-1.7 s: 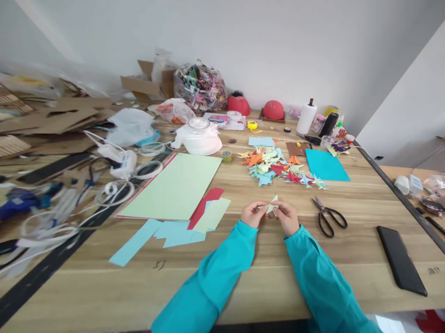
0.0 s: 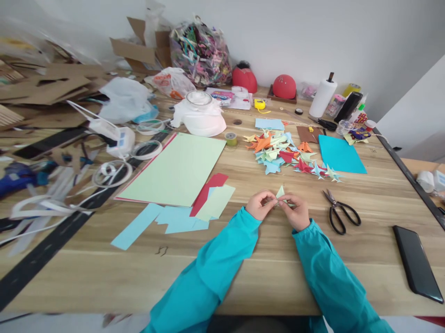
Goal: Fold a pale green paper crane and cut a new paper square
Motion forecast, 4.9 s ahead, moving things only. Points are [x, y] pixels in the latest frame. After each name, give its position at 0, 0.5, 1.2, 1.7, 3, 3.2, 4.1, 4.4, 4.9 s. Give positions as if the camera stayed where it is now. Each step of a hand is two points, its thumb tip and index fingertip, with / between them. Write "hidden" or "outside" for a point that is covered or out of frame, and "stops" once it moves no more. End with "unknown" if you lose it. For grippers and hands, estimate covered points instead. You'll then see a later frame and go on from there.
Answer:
left hand: [279, 201]/[276, 202] [278, 198]/[274, 191] [280, 199]/[275, 202] [282, 202]/[279, 202] [285, 206]/[282, 208] [285, 205]/[282, 208] [279, 198]/[277, 195] [281, 200]/[276, 199] [274, 192]/[274, 190]
right hand: [279, 201]/[278, 201] [277, 202]/[277, 202] [279, 201]/[283, 195] [280, 200]/[280, 206] [283, 198]/[284, 205] [287, 194]/[284, 204] [278, 202]/[281, 208] [276, 205]/[279, 209] [279, 200]/[279, 206]

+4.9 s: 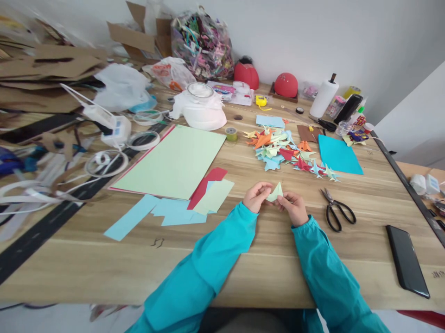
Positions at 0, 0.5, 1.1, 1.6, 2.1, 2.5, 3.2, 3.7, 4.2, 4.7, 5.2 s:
left hand: [274, 189]/[272, 187] [277, 195]/[275, 193] [277, 195]/[274, 192] [277, 194]/[275, 193] [276, 197]/[276, 194] [277, 199]/[275, 199] [281, 198]/[276, 196] [281, 202]/[274, 197] [279, 196]/[277, 197] [275, 189]/[275, 200] [282, 199]/[278, 203]

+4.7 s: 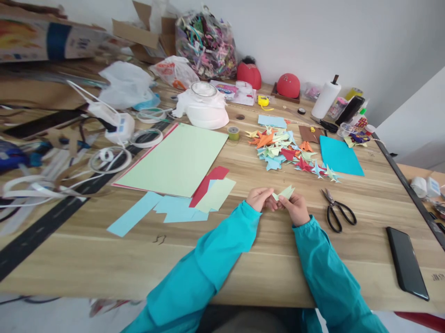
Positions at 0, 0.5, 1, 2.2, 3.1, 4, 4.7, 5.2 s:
left hand: [277, 188]/[276, 199] [284, 199]/[279, 203] [284, 200]/[278, 203] [285, 200]/[279, 203] [282, 196]/[278, 199] stops
right hand: [279, 197]/[279, 203] [282, 195]/[281, 203] [281, 194]/[281, 203] [281, 194]/[281, 204] [280, 194]/[282, 205] [283, 193]/[282, 199] [278, 201]/[283, 203] [279, 198]/[284, 193]

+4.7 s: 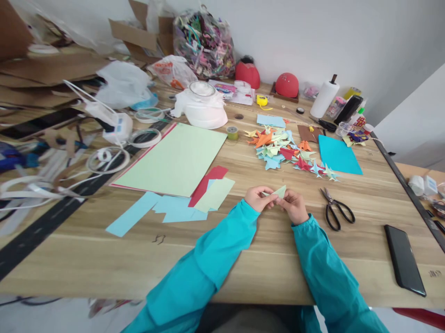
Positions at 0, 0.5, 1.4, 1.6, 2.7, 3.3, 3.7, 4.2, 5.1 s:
pale green folded paper: [280, 192] [279, 190] [280, 193] [280, 193] [276, 192] [273, 193] [273, 189] [271, 188] [270, 187]
left hand: [280, 195]/[275, 195] [280, 193]/[274, 190] [278, 193]/[277, 193] [280, 197]/[278, 193] [277, 193]/[273, 180] [275, 193]/[272, 181] [277, 193]/[270, 179] [276, 189]/[271, 185] [275, 187]/[269, 185]
right hand: [277, 200]/[282, 202] [277, 197]/[283, 192] [284, 191]/[282, 190] [281, 194]/[283, 189] [277, 197]/[279, 203] [279, 196]/[281, 197] [277, 195]/[278, 197] [274, 198]/[272, 201] [273, 202]/[270, 197]

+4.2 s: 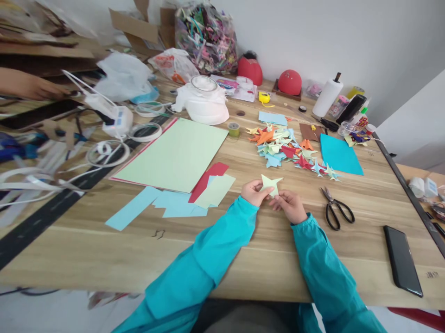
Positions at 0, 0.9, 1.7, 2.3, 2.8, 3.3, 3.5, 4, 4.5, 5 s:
black scissors: [334, 207] [334, 207] [335, 205] [291, 210] [286, 213] stops
right hand: [274, 196]/[272, 198] [273, 200]/[270, 194] [334, 211]/[338, 204] [293, 204]/[285, 201] [283, 209]/[279, 211] stops

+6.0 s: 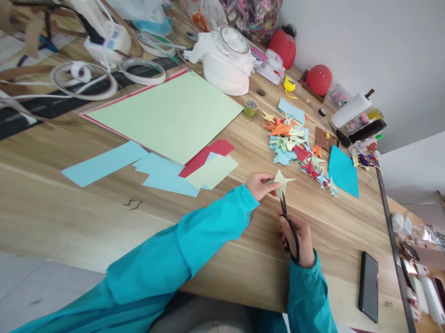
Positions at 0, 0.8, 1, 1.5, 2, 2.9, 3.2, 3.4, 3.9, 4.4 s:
right hand: [281, 219]/[276, 228] [281, 220]/[276, 221] stops

